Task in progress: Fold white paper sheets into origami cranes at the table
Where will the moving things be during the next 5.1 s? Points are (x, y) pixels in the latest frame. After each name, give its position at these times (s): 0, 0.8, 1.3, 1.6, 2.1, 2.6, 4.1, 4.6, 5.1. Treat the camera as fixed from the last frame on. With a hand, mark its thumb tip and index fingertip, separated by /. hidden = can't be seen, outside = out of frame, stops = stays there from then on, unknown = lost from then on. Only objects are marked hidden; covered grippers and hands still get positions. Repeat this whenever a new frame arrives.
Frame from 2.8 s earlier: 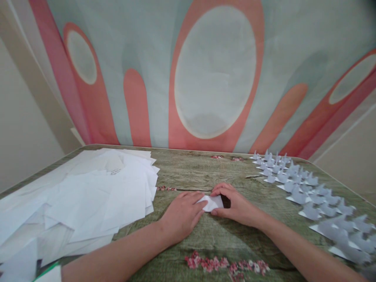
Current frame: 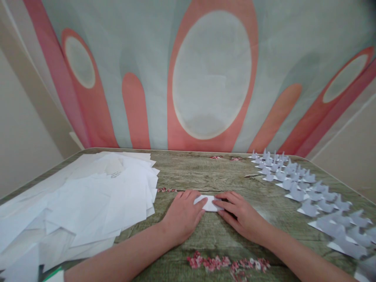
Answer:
folded white origami paper: (209, 203) (207, 203) (208, 203) (209, 203) (208, 204) (208, 203) (215, 204) (216, 189) (215, 196)
left hand: (204, 211)/(209, 201) (208, 216)/(209, 201) (208, 218)/(209, 201) (208, 219)/(209, 201) (209, 219)/(209, 203) (211, 229)/(207, 213) (198, 204)/(199, 183) (213, 196)/(213, 177) (212, 198)/(215, 185)
right hand: (222, 212)/(213, 205) (217, 223)/(206, 212) (225, 220)/(214, 213) (234, 216)/(223, 213) (225, 217)/(212, 207) (225, 217)/(212, 208) (217, 201)/(220, 203) (222, 192)/(222, 199) (227, 194)/(227, 181)

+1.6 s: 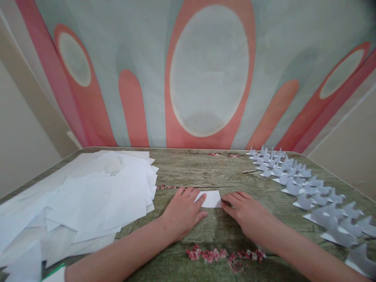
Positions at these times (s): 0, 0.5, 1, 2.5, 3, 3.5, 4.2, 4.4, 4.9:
folded white origami paper: (207, 199) (207, 199) (206, 199) (213, 199) (214, 185) (213, 191) stops
left hand: (207, 214)/(207, 197) (208, 213)/(208, 199) (209, 223)/(206, 208) (197, 199)/(198, 180) (211, 191)/(211, 174) (210, 194)/(213, 181) stops
right hand: (231, 211)/(221, 208) (223, 211)/(211, 203) (223, 212)/(210, 204) (215, 197)/(218, 198) (220, 188)/(220, 194) (225, 189)/(225, 177) (225, 190)/(223, 179) (224, 191)/(222, 182) (224, 193)/(222, 184)

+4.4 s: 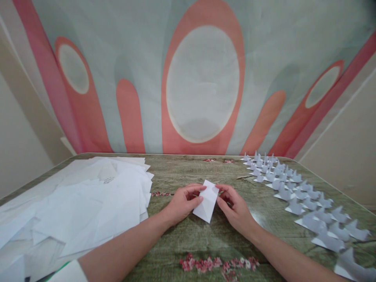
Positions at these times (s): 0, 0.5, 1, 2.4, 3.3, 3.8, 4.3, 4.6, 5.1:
folded white origami paper: (207, 201) (206, 201) (206, 201) (206, 201) (206, 201) (209, 205) (208, 209) (209, 205) (208, 203)
left hand: (205, 200)/(208, 189) (205, 200)/(208, 190) (205, 200)/(208, 190) (205, 200)/(208, 190) (205, 200)/(208, 189) (207, 202)/(209, 193) (209, 209)/(212, 196) (209, 205)/(210, 195) (208, 202)/(209, 195)
right hand: (218, 198)/(216, 189) (218, 200)/(216, 190) (217, 201)/(215, 190) (218, 203)/(215, 190) (217, 203)/(215, 190) (216, 202)/(215, 193) (217, 203)/(212, 200) (219, 202)/(214, 199) (219, 200)/(214, 195)

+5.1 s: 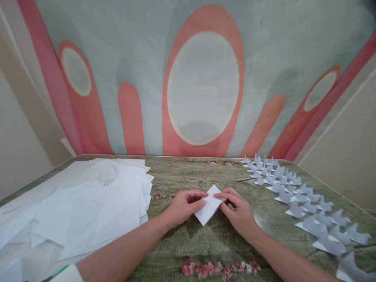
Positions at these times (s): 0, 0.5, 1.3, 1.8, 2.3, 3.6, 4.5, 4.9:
left hand: (209, 205)/(209, 197) (209, 209)/(211, 196) (207, 201)/(206, 205) (207, 198)/(204, 198) (207, 201)/(207, 199) (207, 203)/(210, 196) (210, 207)/(212, 208) (210, 209)/(211, 209)
right hand: (220, 203)/(215, 198) (218, 203)/(211, 199) (226, 199)/(222, 197) unknown

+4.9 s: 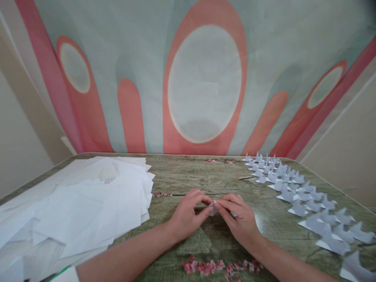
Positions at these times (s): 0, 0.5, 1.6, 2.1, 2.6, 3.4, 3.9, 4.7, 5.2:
folded white origami paper: (214, 209) (214, 210) (213, 217) (212, 222) (212, 224) (215, 213) (215, 206) (215, 212) (215, 212)
left hand: (212, 208)/(213, 208) (213, 206)/(214, 210) (215, 212)/(211, 220) (215, 216)/(207, 227) (216, 217)/(207, 228) (221, 221)/(217, 231) (218, 213)/(215, 228) (213, 201)/(209, 216) (213, 203)/(208, 217)
right hand: (218, 207)/(211, 203) (218, 208)/(213, 207) (216, 207)/(214, 211) (213, 207)/(213, 213) (212, 207)/(215, 215) (216, 200)/(217, 208) (218, 195)/(219, 203) (217, 198)/(217, 207) (217, 199)/(217, 209)

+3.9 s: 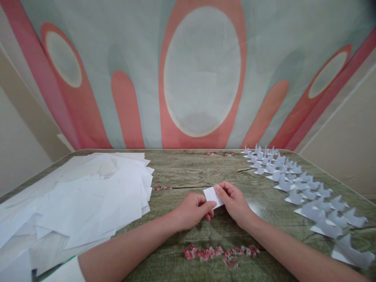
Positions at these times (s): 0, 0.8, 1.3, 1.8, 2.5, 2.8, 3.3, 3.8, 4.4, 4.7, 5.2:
folded white origami paper: (213, 197) (213, 203) (213, 203) (213, 202) (211, 200) (211, 199) (210, 195) (208, 195) stops
left hand: (216, 204)/(213, 218) (210, 193)/(207, 207) (211, 194)/(207, 208) (210, 193)/(207, 208) (208, 204)/(213, 198) (207, 205)/(212, 196) (212, 216)/(212, 194) (207, 205)/(211, 197) (204, 203)/(206, 205) stops
right hand: (216, 186)/(217, 195) (215, 190)/(215, 198) (215, 191)/(215, 200) (215, 190)/(214, 197) (217, 193)/(214, 188) (215, 196)/(211, 193) (217, 208)/(212, 192) (217, 202)/(211, 196) stops

